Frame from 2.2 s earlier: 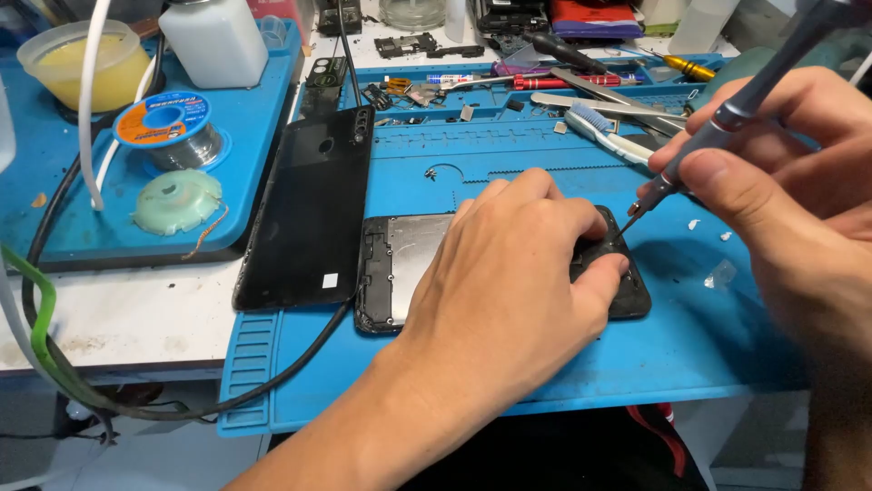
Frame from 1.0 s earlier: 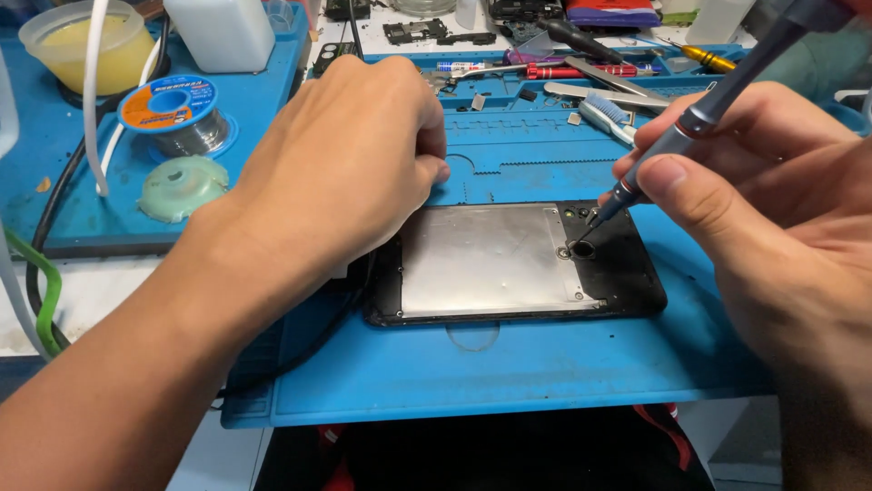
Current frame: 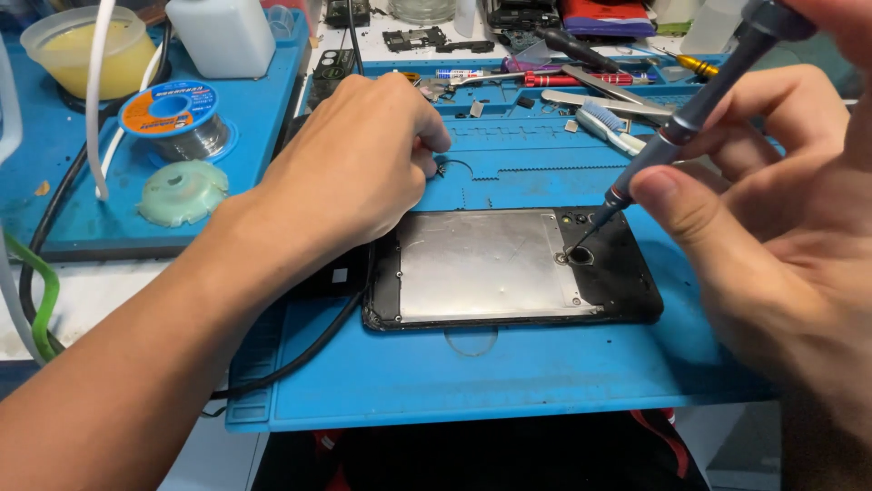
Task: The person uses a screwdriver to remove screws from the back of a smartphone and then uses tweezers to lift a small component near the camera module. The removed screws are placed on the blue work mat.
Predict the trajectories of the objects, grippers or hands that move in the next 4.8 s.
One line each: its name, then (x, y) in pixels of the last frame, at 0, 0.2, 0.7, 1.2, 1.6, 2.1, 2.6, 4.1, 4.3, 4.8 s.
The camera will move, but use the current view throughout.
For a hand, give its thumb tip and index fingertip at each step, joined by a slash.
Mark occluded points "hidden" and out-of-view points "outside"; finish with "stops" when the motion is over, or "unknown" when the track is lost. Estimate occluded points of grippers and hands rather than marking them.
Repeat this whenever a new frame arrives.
blue-gray precision screwdriver: (681, 127) (667, 130) (657, 119) (643, 132) (648, 120) (682, 121) (647, 122) (671, 104) (679, 96) (727, 134)
left hand: (404, 162)/(434, 164) (463, 154)/(471, 146) (556, 242)/(576, 251) (553, 251)/(588, 262) (573, 255)/(573, 258) (571, 260)/(573, 265) (563, 247)/(569, 260) (561, 254)/(574, 252) (560, 244)/(568, 252) (421, 163)/(421, 174)
right hand: (652, 166)/outside (682, 164)/outside (643, 143)/outside (649, 158)/outside (636, 157)/outside (626, 141)/outside (623, 158)/outside (648, 128)/outside (649, 126)/(702, 84) (749, 120)/(778, 110)

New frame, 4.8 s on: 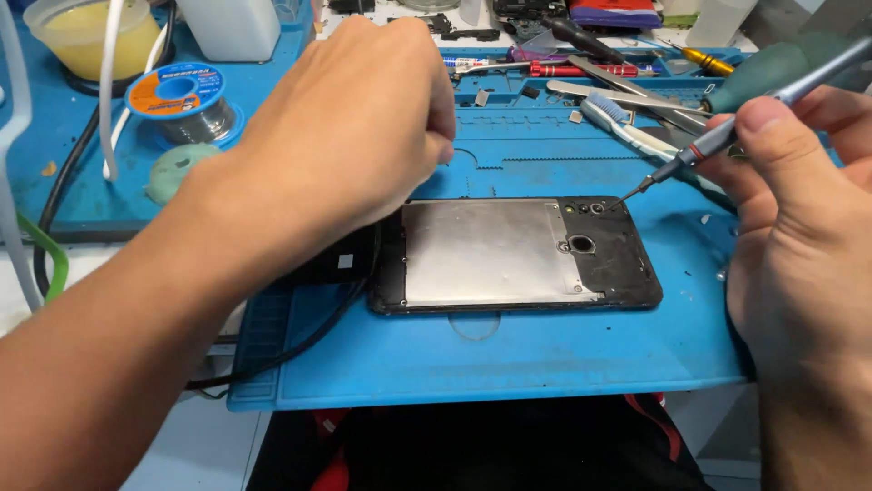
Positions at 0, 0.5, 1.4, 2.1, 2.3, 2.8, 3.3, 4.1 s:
blue-gray precision screwdriver: (736, 125) (753, 123) (756, 126) (760, 128) (769, 127) (794, 128) (758, 72) (724, 114)
opened smartphone with silver plate: (512, 254) (512, 254) (512, 254) (512, 254) (512, 254) (519, 235) (506, 234) (508, 234)
left hand: (429, 150)/(430, 160) (419, 152)/(442, 173) (378, 160)/(464, 148) (377, 150)/(446, 134) (561, 241)/(542, 187) (561, 284)/(514, 237) (581, 266)/(520, 200) (584, 259)/(578, 228)
right hand: (758, 112)/(787, 102) (767, 110)/(788, 113) (767, 112)/(772, 108) (773, 114)/outside (780, 112)/(779, 112) (820, 109)/(815, 104) (811, 25)/outside (707, 97)/outside

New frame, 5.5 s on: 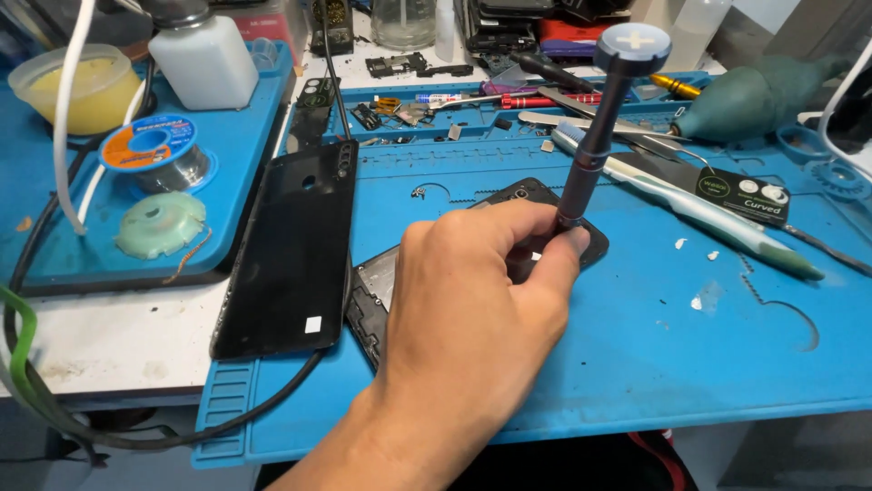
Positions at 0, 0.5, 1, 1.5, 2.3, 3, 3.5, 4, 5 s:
blue-gray precision screwdriver: (594, 147) (573, 148) (578, 147) (616, 142) (588, 157) (602, 154) (605, 148) (605, 150) (611, 146)
opened smartphone with silver plate: (474, 270) (474, 270) (474, 270) (474, 270) (470, 284) stops
left hand: (579, 236)/(586, 254) (568, 231)/(571, 252) (573, 239)/(572, 263) (578, 244)/(578, 264) (530, 290)/(541, 182) (560, 266)/(546, 185) (554, 270)/(544, 153) (557, 269)/(547, 168) (523, 296)/(539, 168)

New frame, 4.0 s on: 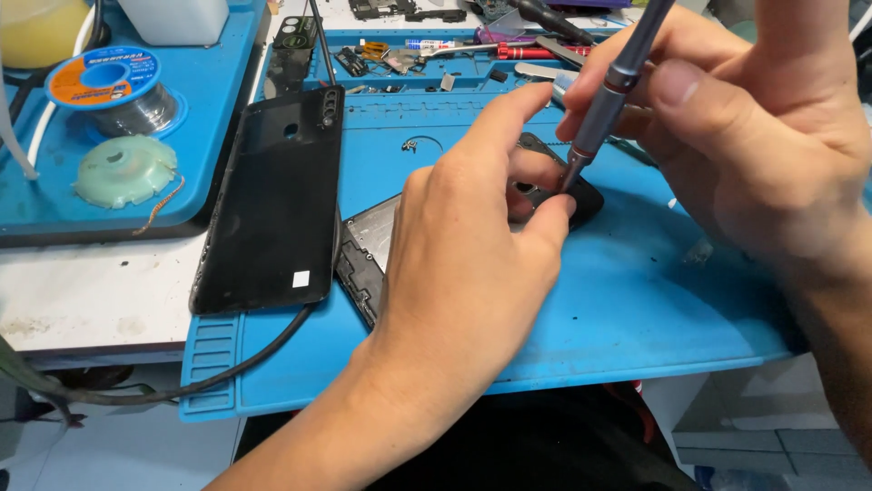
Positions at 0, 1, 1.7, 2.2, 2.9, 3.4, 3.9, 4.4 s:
blue-gray precision screwdriver: (624, 75) (629, 73) (655, 64) (650, 64) (663, 59) (656, 69) (656, 88) (657, 81)
left hand: (564, 207)/(559, 97) (526, 236)/(548, 100) (535, 236)/(546, 108) (537, 232)/(552, 109) (543, 222)/(542, 108) (537, 217)/(539, 111) (531, 207)/(538, 111) (531, 208)/(537, 110)
right hand: (666, 88)/outside (652, 105)/outside (642, 102)/(640, 66) (643, 106)/outside (644, 92)/(643, 57) (642, 103)/(661, 44) (653, 134)/outside (676, 109)/outside

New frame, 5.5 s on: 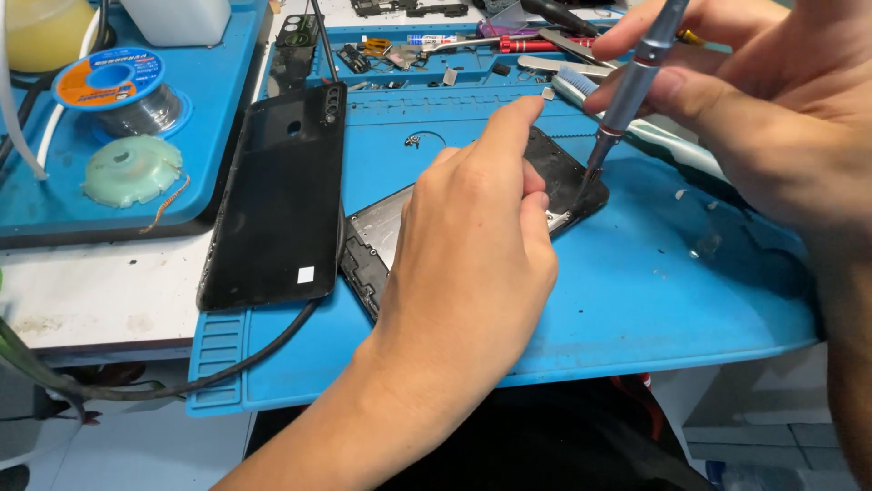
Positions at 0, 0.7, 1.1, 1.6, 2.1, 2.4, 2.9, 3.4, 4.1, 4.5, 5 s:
blue-gray precision screwdriver: (651, 52) (676, 51) (688, 34) (691, 34) (680, 25) (670, 28) (677, 43) (677, 53) (681, 44) (678, 24) (683, 24)
left hand: (529, 200)/(538, 103) (535, 206)/(545, 102) (552, 215)/(557, 106) (547, 211)/(567, 113) (544, 208)/(561, 113) (545, 206)/(559, 112) (550, 207)/(562, 114) (548, 207)/(563, 112) (547, 206)/(567, 121) (551, 207)/(563, 112) (551, 207)/(566, 111)
right hand: (653, 67)/outside (650, 98)/(660, 36) (656, 86)/(653, 33) (654, 82)/(655, 43) (644, 51)/(665, 22) (623, 61)/(648, 29) (628, 70)/(660, 21) (741, 58)/outside (708, 107)/outside (729, 61)/outside (629, 96)/outside

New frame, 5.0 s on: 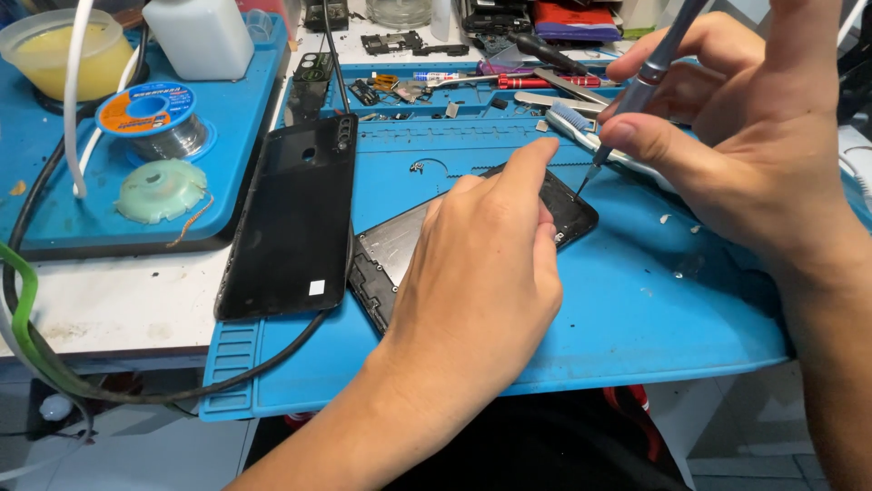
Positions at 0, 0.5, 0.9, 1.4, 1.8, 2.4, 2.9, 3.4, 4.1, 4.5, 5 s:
blue-gray precision screwdriver: (653, 72) (651, 76) (682, 56) (675, 68) (682, 61) (675, 55) (667, 59) stops
left hand: (542, 228)/(554, 144) (540, 227)/(554, 145) (541, 229)/(551, 143) (551, 231)/(549, 135) (534, 229)/(549, 133) (381, 128)/(417, 63) (381, 149)/(426, 78) stops
right hand: (611, 131)/outside (619, 131)/outside (638, 99)/outside (638, 130)/outside (641, 118)/outside (635, 94)/(660, 54) (629, 94)/(655, 62) (631, 98)/(707, 15) (632, 99)/outside (632, 97)/(710, 4) (629, 95)/(690, 24)

